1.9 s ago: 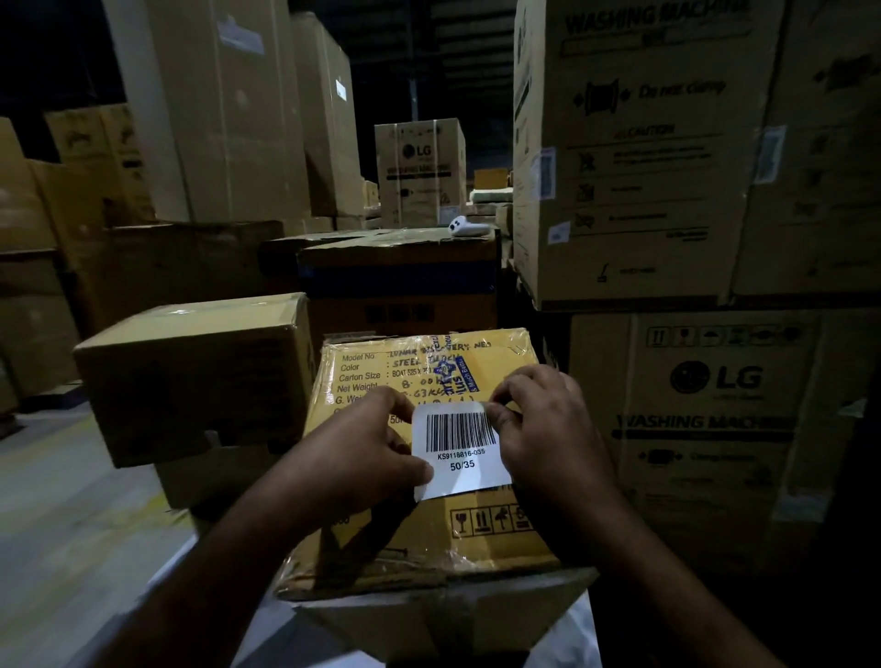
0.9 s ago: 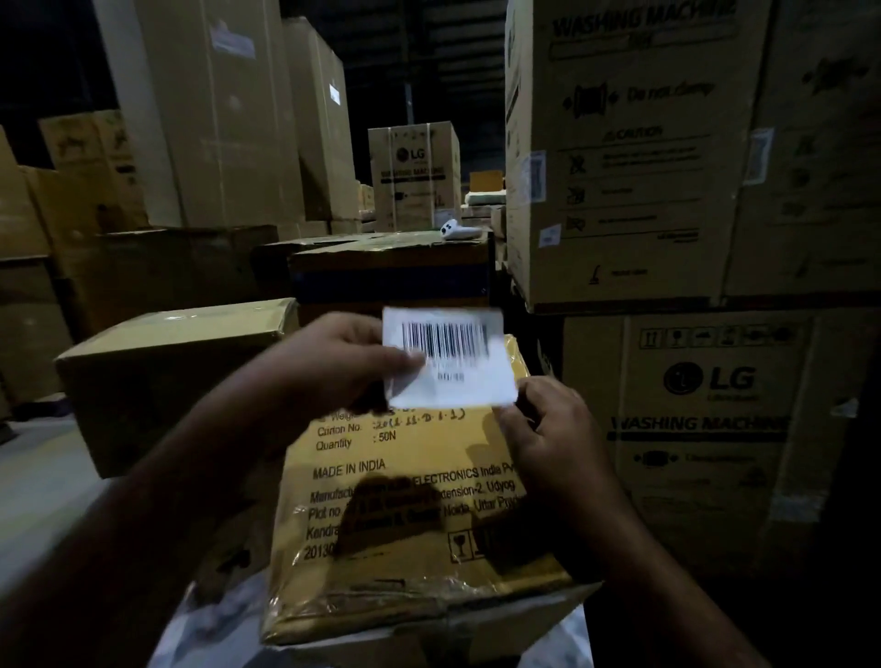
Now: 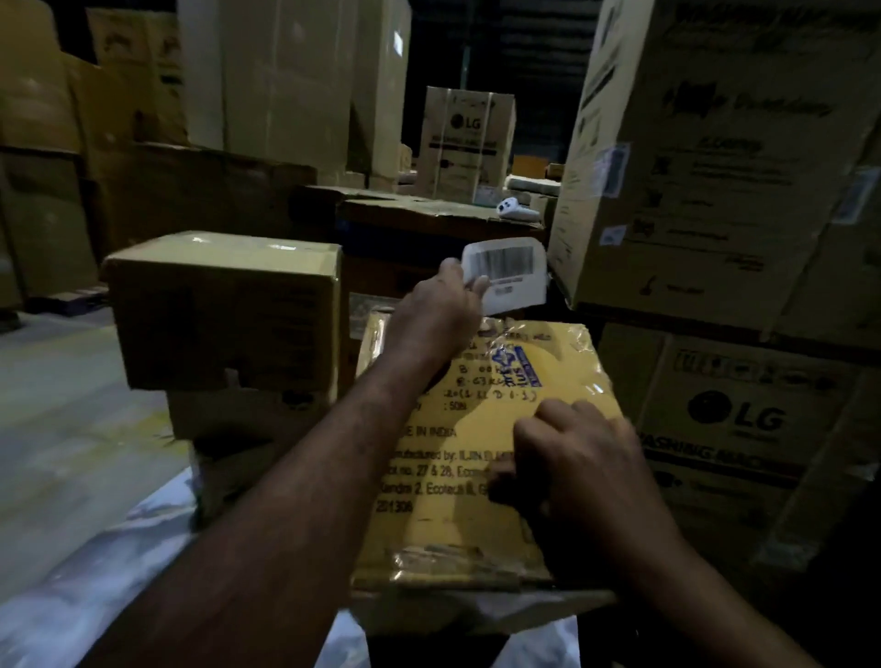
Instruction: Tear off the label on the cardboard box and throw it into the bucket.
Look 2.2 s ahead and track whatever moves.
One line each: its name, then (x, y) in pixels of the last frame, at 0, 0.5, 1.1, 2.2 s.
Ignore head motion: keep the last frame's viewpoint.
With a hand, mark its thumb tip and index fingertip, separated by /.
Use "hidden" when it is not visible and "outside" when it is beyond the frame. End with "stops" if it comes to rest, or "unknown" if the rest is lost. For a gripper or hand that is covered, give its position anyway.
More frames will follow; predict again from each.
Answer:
white barcode label marked 50/35: (505, 275) (498, 277) (498, 275) (485, 275)
right hand: (490, 481)/(518, 464) (417, 470)/(450, 459) (415, 562)/(475, 536) (401, 575)/(452, 489)

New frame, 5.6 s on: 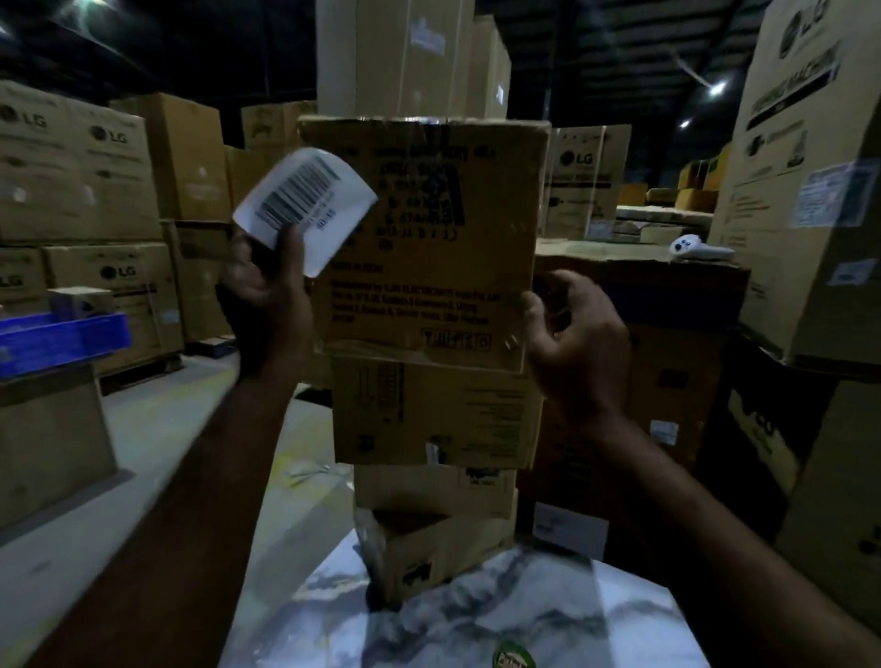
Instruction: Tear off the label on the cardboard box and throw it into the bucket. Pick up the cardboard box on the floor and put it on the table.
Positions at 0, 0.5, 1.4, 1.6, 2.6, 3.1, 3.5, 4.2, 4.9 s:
white barcode label marked 50/35: (306, 207) (444, 552) outside outside outside outside outside hidden hidden
large yellow boAt cardboard box: (427, 245) (290, 242) stops
left hand: (282, 224)/(274, 219) (416, 572)/(412, 553) outside outside outside outside unknown
right hand: (530, 292)/(548, 273) (481, 511)/(476, 508) outside outside outside outside outside outside outside

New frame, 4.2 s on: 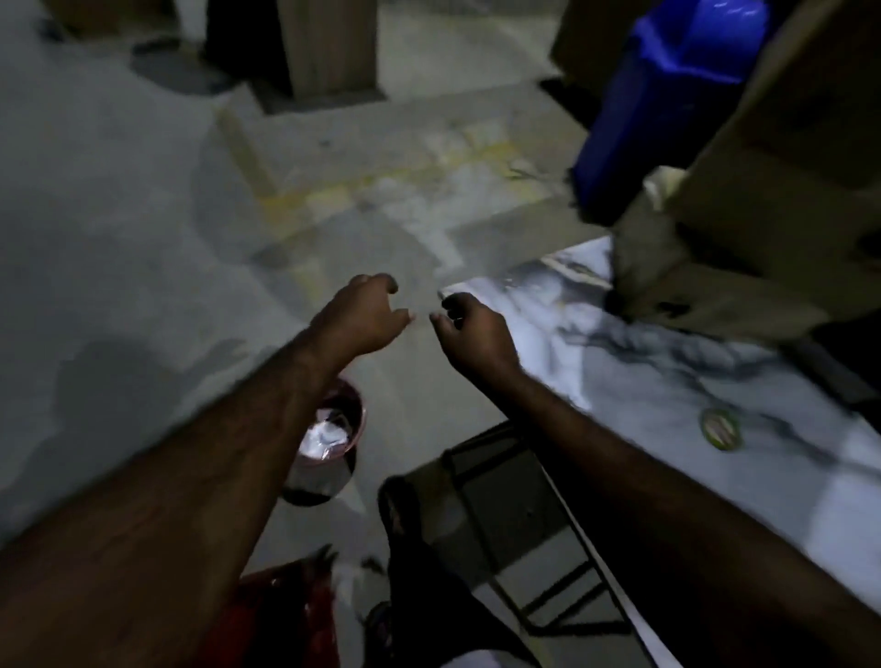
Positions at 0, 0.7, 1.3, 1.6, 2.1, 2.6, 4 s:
left hand: (412, 314)/(390, 288) outside outside outside outside outside outside
right hand: (434, 314)/(442, 305) outside unknown

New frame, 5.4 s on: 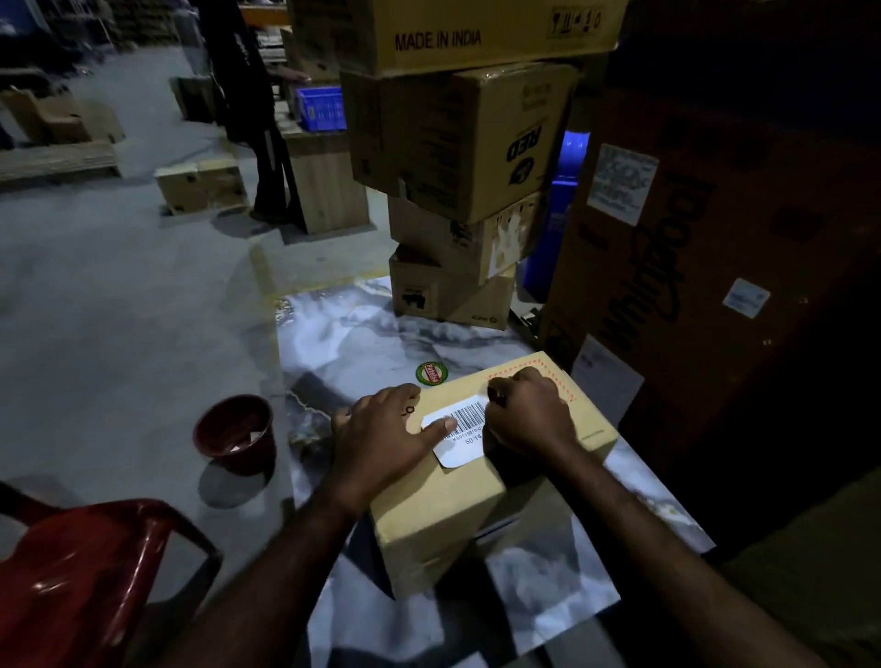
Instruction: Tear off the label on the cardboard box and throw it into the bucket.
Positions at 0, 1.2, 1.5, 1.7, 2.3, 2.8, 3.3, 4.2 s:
white barcode label marked 50/14: (460, 430) (466, 437) (476, 436) (477, 436) (476, 433) (450, 350) (423, 362) (416, 355)
left hand: (452, 419)/(419, 390) (463, 416)/(451, 418) (465, 411)/(454, 415) (473, 406)/(459, 409) (484, 407)/(482, 400) (430, 344)/(431, 356) (401, 358)/(394, 367) (393, 352)/(386, 358)
right hand: (494, 403)/(492, 398) (491, 396)/(487, 391) (528, 419)/(510, 384) (533, 416)/(518, 381) (526, 410)/(512, 384) (503, 405)/(507, 386) (448, 396)/(477, 391) (429, 451)/(455, 456)

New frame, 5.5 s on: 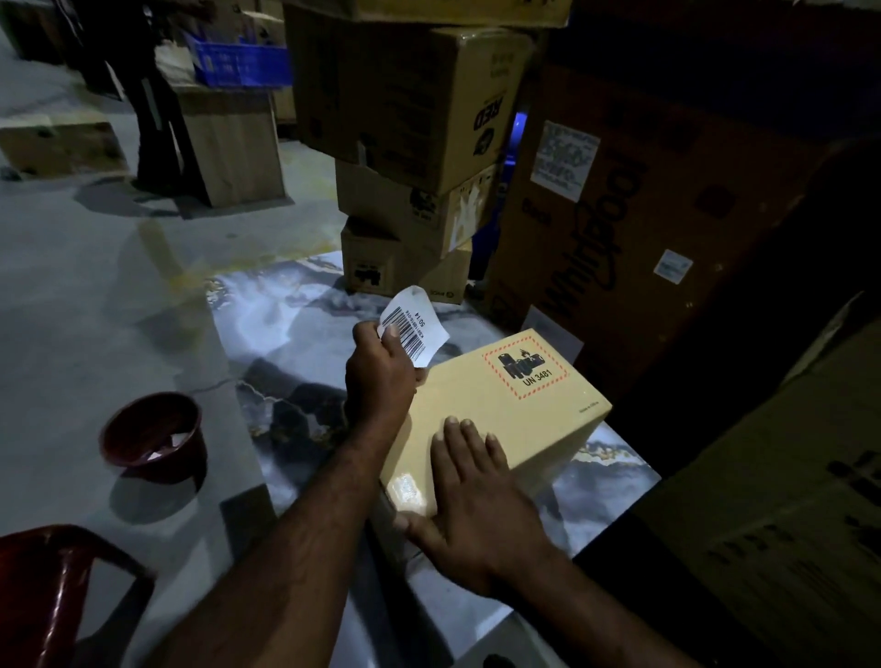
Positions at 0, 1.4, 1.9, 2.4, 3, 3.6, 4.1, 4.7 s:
small tan PICO cardboard box: (489, 430) (406, 354) (326, 317) (287, 278) (287, 278) hidden hidden hidden
white barcode label marked 50/14: (412, 326) (276, 299) (227, 296) (208, 307) (56, 352) (108, 362) (124, 400) (96, 367)
left hand: (389, 326)/(380, 333) (258, 309)/(270, 306) (207, 305)/(218, 302) (194, 307)/(203, 313) (41, 356)/(22, 354) (81, 361)/(77, 367) (113, 407)/(110, 415) (84, 379)/(81, 386)
right hand: (394, 511)/(438, 429) (484, 322)/(502, 328) (368, 397)/(378, 396) (225, 296)/(227, 313) (88, 350)/(95, 342) (143, 366)/(146, 374) (158, 410)/(165, 409) (132, 384)/(143, 392)

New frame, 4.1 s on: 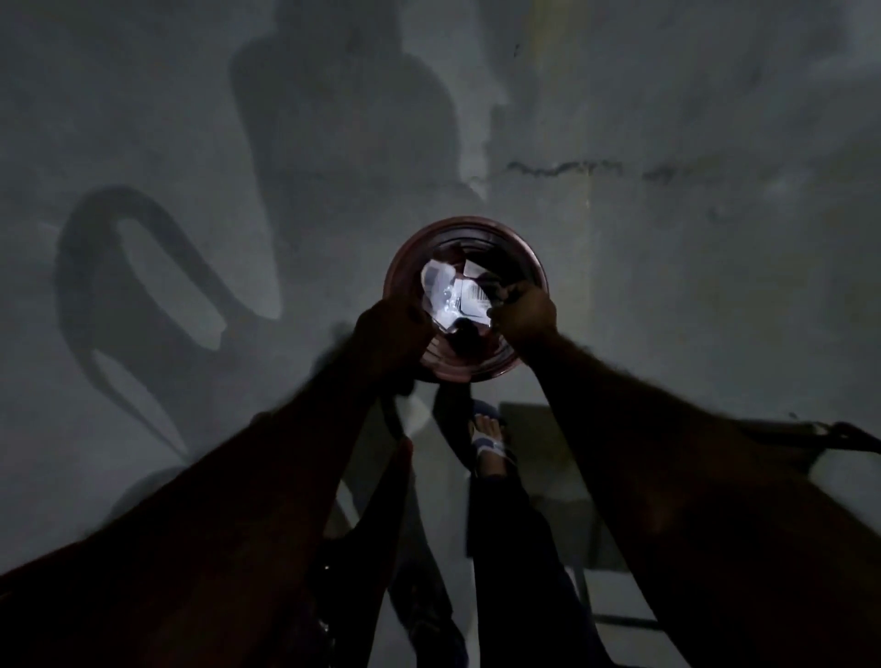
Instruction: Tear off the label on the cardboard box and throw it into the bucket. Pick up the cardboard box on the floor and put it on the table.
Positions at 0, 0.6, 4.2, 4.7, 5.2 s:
white barcode label marked 50/14: (447, 293) (459, 413) hidden hidden hidden
left hand: (429, 321)/(418, 320) (423, 459)/(410, 469) unknown
right hand: (492, 316)/(501, 306) (526, 466)/(533, 461) unknown

